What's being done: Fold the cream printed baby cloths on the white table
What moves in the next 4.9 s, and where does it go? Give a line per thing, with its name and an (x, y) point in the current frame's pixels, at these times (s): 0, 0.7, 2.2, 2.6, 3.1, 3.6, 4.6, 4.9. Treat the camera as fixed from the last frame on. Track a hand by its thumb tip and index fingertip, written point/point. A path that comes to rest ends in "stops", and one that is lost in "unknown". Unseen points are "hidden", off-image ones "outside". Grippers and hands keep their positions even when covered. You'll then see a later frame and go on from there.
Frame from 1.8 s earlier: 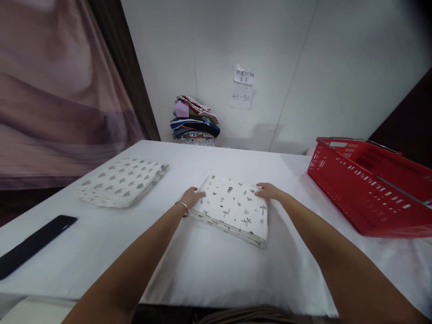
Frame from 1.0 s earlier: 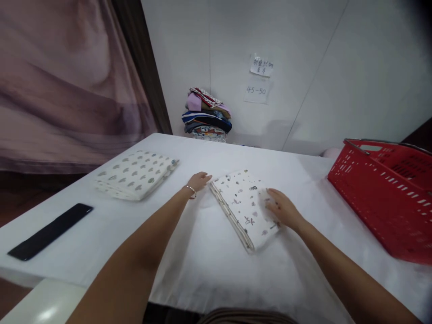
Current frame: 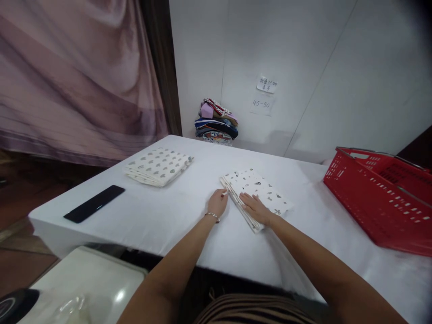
left hand: (227, 195)/(228, 191) (245, 208)/(248, 205) (245, 211)/(248, 208) (244, 211)/(248, 207) (244, 210)/(248, 206) (246, 210)/(248, 206) (247, 210)/(248, 206) (245, 209)/(247, 201)
right hand: (242, 205)/(238, 197) (261, 196)/(260, 189) (231, 177)/(231, 172) (234, 174)/(235, 168) (251, 187)/(250, 180) (250, 197)/(248, 189) (268, 199)/(268, 192) (263, 220)/(260, 204)

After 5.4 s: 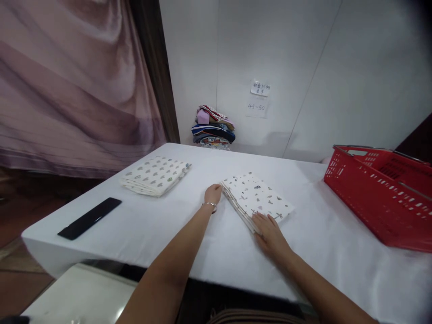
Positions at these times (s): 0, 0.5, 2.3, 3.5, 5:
left hand: (221, 187)/(223, 188) (225, 178)/(223, 183) (229, 190)/(233, 192) unknown
right hand: (258, 234)/(250, 219) (257, 232)/(251, 217) (256, 217)/(255, 223) (255, 214)/(256, 221) (257, 219)/(251, 213)

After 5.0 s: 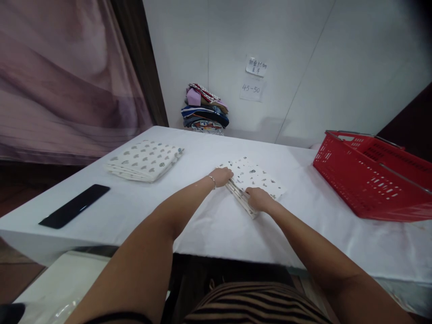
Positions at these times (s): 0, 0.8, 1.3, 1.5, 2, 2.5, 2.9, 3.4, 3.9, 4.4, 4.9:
left hand: (227, 178)/(229, 180) (226, 179)/(229, 182) (227, 180)/(229, 182) (226, 181)/(230, 181) (225, 176)/(228, 176) (221, 172)/(223, 169) (218, 170)/(213, 163) (222, 166)/(219, 166) unknown
right hand: (252, 200)/(246, 196) (252, 201)/(245, 192) (251, 204)/(244, 197) (248, 205)/(244, 199) (248, 207)/(242, 200) (249, 208)/(241, 200) (262, 195)/(257, 186) (272, 186)/(273, 185) (275, 192)/(275, 185) (242, 199)/(236, 189) (244, 200)/(235, 192)

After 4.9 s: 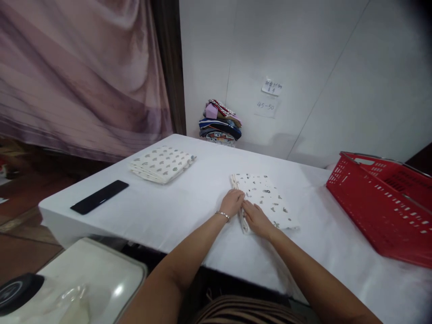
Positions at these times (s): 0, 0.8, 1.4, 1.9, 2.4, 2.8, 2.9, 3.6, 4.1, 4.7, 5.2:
left hand: (243, 196)/(246, 196) (246, 201)/(246, 202) (249, 207)/(248, 212) (250, 207)/(250, 210) (249, 231)/(256, 227) (246, 227)/(254, 227) (246, 227)/(253, 228) (258, 219)/(258, 217) (254, 217)/(255, 213) (250, 205)/(245, 194) (249, 204)/(245, 194)
right hand: (247, 214)/(239, 203) (234, 182)/(231, 179) (240, 180)/(237, 176) (257, 213)/(254, 206) (292, 225)/(283, 211) (294, 226)/(286, 211) (294, 224)/(287, 211) (294, 223)/(288, 208) (275, 218)/(274, 207) (272, 209)/(271, 200) (262, 192)/(264, 186)

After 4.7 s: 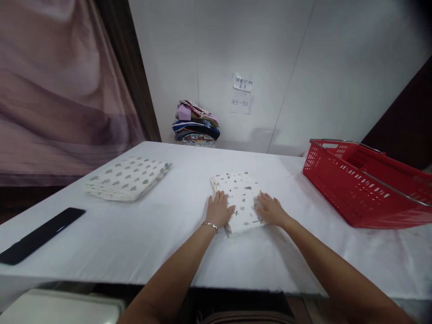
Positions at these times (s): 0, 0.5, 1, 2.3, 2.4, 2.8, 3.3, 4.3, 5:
folded cream cloth with small mixed prints: (238, 200) (240, 201) (240, 201) (239, 200) (238, 200) (237, 200) (239, 199) (251, 201) (254, 200)
left hand: (233, 206)/(228, 196) (232, 206)/(228, 196) (232, 207)/(228, 196) (233, 207)/(228, 194) (233, 206)/(228, 195) (232, 206)/(228, 196) (232, 205)/(228, 195) (243, 220)/(243, 207) (219, 197)/(228, 195)
right hand: (256, 207)/(255, 197) (244, 190)/(246, 183) (237, 181)/(240, 174) (216, 186)/(215, 180) (214, 188)/(213, 182) (230, 188)/(230, 181) (249, 192)/(250, 186) (277, 198)/(279, 191) (257, 233)/(249, 217)

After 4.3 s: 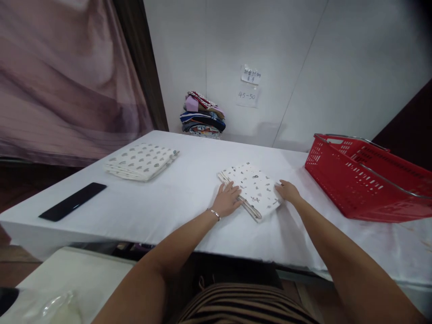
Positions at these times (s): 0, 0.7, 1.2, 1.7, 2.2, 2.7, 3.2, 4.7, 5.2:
folded cream cloth with small mixed prints: (250, 187) (254, 186) (253, 186) (252, 188) (248, 182) (249, 181) stops
left hand: (242, 202)/(243, 192) (221, 182)/(230, 181) (222, 181)/(227, 179) (227, 169)/(224, 167) (220, 176)/(217, 175) (223, 179)/(217, 179) (222, 181)/(218, 182) (234, 190)/(238, 187) (233, 190)/(236, 189)
right hand: (275, 187)/(278, 181) (254, 214)/(248, 201) (254, 217)/(247, 204) (280, 204)/(286, 196) (274, 183)/(282, 174) (273, 195)/(282, 190) (274, 199)/(281, 193) (257, 197)/(254, 195) (254, 196)/(251, 194)

